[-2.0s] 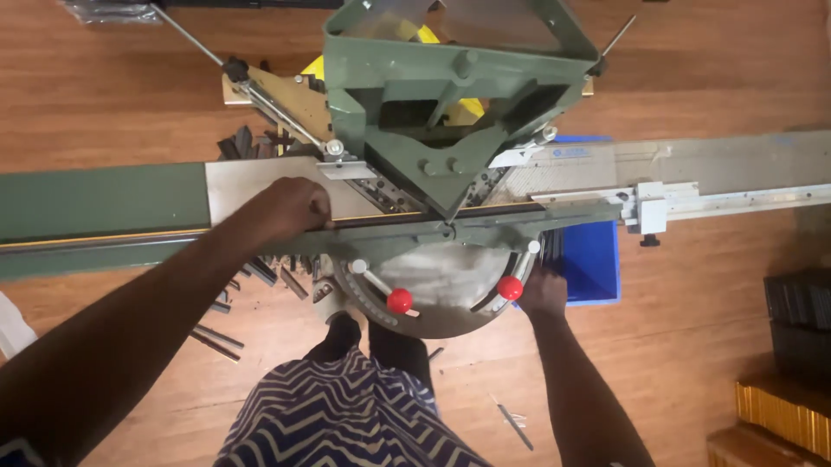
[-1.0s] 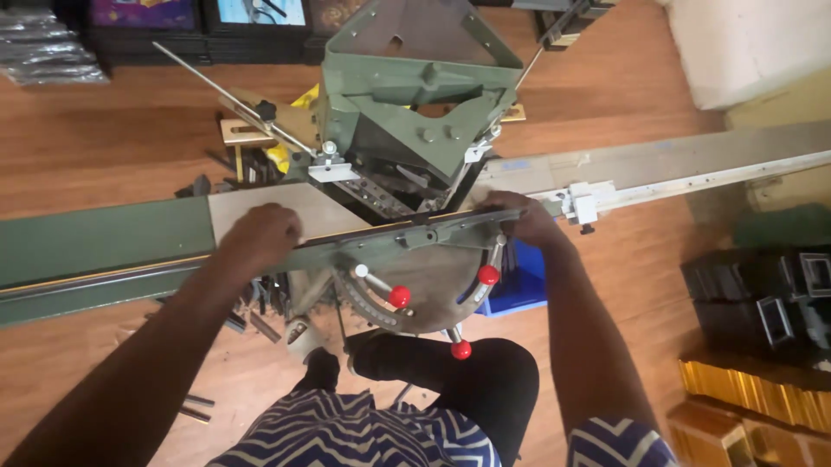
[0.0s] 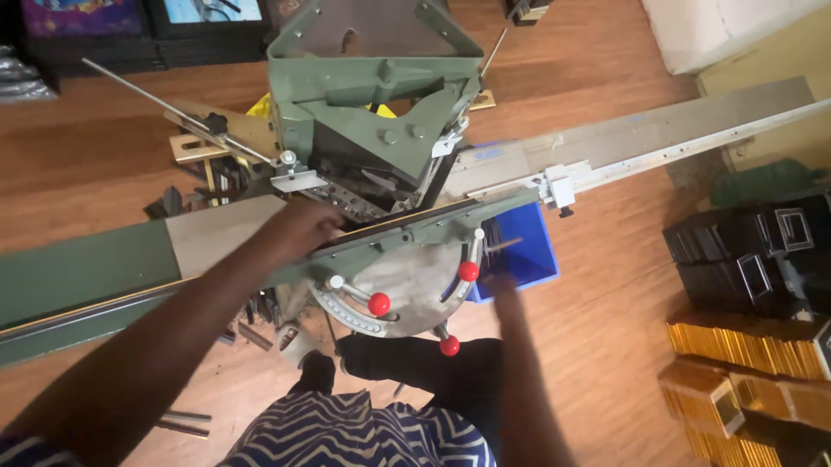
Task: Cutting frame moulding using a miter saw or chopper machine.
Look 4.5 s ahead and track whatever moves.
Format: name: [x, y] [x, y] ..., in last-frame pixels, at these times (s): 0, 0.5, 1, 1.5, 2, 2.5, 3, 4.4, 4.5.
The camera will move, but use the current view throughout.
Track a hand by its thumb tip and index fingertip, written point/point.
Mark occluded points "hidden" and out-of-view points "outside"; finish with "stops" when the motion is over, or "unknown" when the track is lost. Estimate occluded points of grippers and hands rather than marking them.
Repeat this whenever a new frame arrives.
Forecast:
long black and gold moulding strip: [195, 282] [201, 277] [196, 276] [196, 279] [192, 274] [185, 283] [179, 286] [321, 242] [316, 246]
chopper lever with red knob: [448, 345] [454, 331] [483, 297] [491, 279] [495, 276] [441, 346] stops
green V-shaped chopper blade head: [383, 110] [390, 116] [389, 143] [401, 136] [394, 151] [400, 117] [400, 105] stops
left hand: [332, 235]/[338, 226] [305, 244]/[311, 243] [300, 244]/[306, 245] [305, 241]/[310, 242] [309, 238]/[309, 239] [316, 245]/[319, 243] [297, 252]/[296, 243] [315, 243]/[321, 232] [305, 248]/[312, 238]
right hand: [490, 278]/[489, 278] [428, 314]/[443, 315] [461, 287]/[470, 289] [468, 271]/[475, 262] [471, 271]/[476, 266] [428, 322]/[441, 327] [488, 215]/[475, 192] [495, 309]/[498, 286] [458, 327]/[461, 303]

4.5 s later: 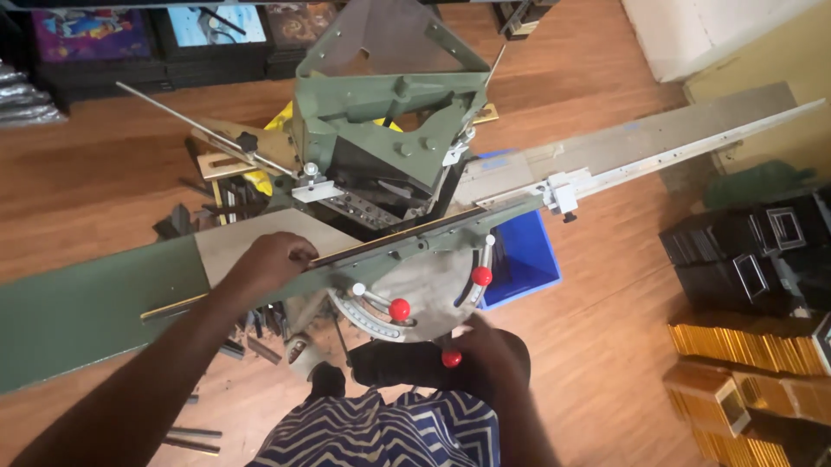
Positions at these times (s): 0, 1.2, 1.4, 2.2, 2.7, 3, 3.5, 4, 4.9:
long black and gold moulding strip: [318, 263] [322, 258] [323, 257] [322, 258] [277, 277] [276, 271] [280, 265] [296, 263] [357, 242]
short mitred moulding piece: hidden hidden hidden [442, 211] [442, 211] [442, 211] [462, 215] [533, 288] hidden
chopper lever with red knob: [451, 355] [492, 293] [491, 292] [496, 275] [459, 340] stops
green V-shaped chopper blade head: [396, 123] [389, 161] [390, 158] [385, 163] [387, 130] [392, 124] stops
left hand: [308, 266]/[314, 255] [308, 257]/[310, 258] [311, 257]/[311, 255] [309, 263]/[308, 260] [323, 260]/[313, 258] [323, 244]/[311, 248] [289, 253]/[285, 249] [276, 270]/[283, 259] [349, 238]/[353, 235]
right hand: [463, 336]/[464, 312] [466, 285]/[475, 273] [468, 284]/[476, 282] [470, 274]/[479, 266] [444, 322]/[452, 323] [488, 221]/[490, 187] [481, 219]/[479, 200] [502, 291]/[509, 289] [437, 340]/[447, 329]

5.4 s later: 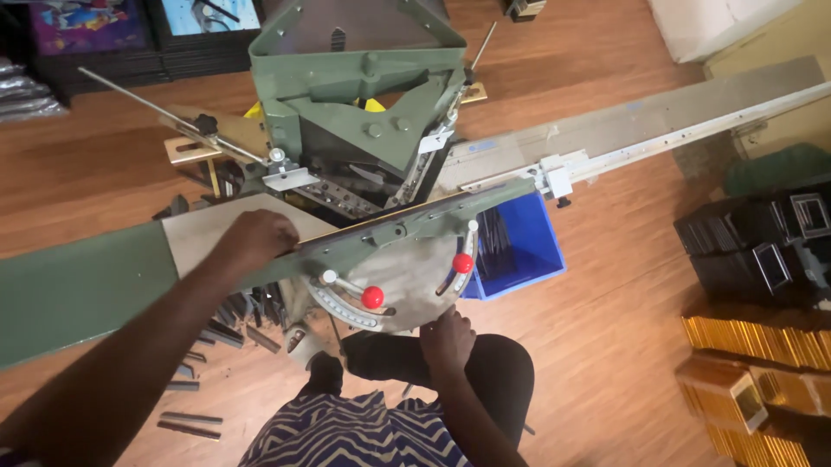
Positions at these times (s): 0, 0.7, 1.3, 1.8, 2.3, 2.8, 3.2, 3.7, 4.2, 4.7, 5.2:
long black and gold moulding strip: [344, 231] [335, 238] [328, 241] [330, 242] [316, 242] [319, 236] [300, 240] [364, 219] [381, 218] [398, 207] [447, 192]
short mitred moulding piece: hidden hidden hidden [429, 201] [429, 201] [429, 201] [440, 207] [517, 276] hidden hidden hidden
chopper lever with red knob: [445, 335] [481, 284] [481, 282] [483, 268] [452, 325] [443, 332] [443, 332] [443, 332] [443, 332] [443, 327] [458, 324]
green V-shaped chopper blade head: [369, 108] [371, 133] [375, 131] [372, 143] [369, 116] [348, 103] [348, 103] [348, 103] [348, 103] [348, 103] [376, 94]
left hand: [292, 246]/[291, 243] [289, 249]/[292, 246] [285, 250]/[292, 248] [287, 247]/[289, 249] [291, 246]/[294, 244] [291, 245]/[299, 239] [267, 249]/[274, 244] [332, 226]/[336, 224] [328, 227]/[338, 221] [350, 226]/[356, 218] [463, 167]/[463, 168]
right hand: [428, 320]/[443, 315] [458, 277]/[472, 276] [459, 273]/[469, 271] [462, 264]/[470, 259] [436, 306]/[446, 309] [483, 214]/[483, 184] [466, 208]/[453, 190] [484, 280]/[489, 278] [468, 306]/[469, 302] [441, 304]/[450, 298] [443, 308]/[448, 307]

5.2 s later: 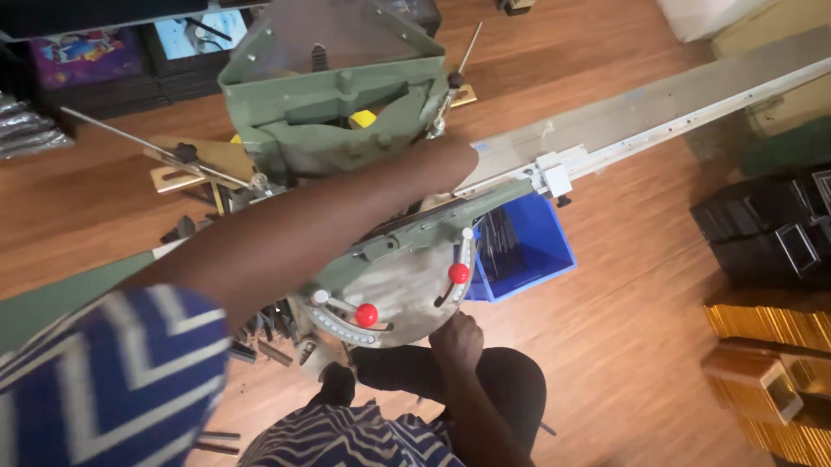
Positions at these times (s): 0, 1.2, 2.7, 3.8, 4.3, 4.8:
long black and gold moulding strip: [435, 204] hidden hidden hidden [448, 157] [427, 234]
chopper lever with red knob: [456, 337] [475, 303] [479, 276] [459, 333] [462, 344] [462, 344]
green V-shaped chopper blade head: [345, 114] [347, 122] [340, 133] [336, 130] [306, 163] [306, 163]
left hand: [450, 177]/[450, 177] [460, 185]/[453, 181] [452, 196]/[451, 193] [480, 162]/[476, 158] [445, 150]/[443, 150] [418, 219]/[418, 218]
right hand: [442, 319]/[448, 318] [453, 284]/[463, 289] [453, 265]/[466, 268] [439, 311]/[449, 313] [459, 322]/[468, 309] [407, 333]/[401, 327]

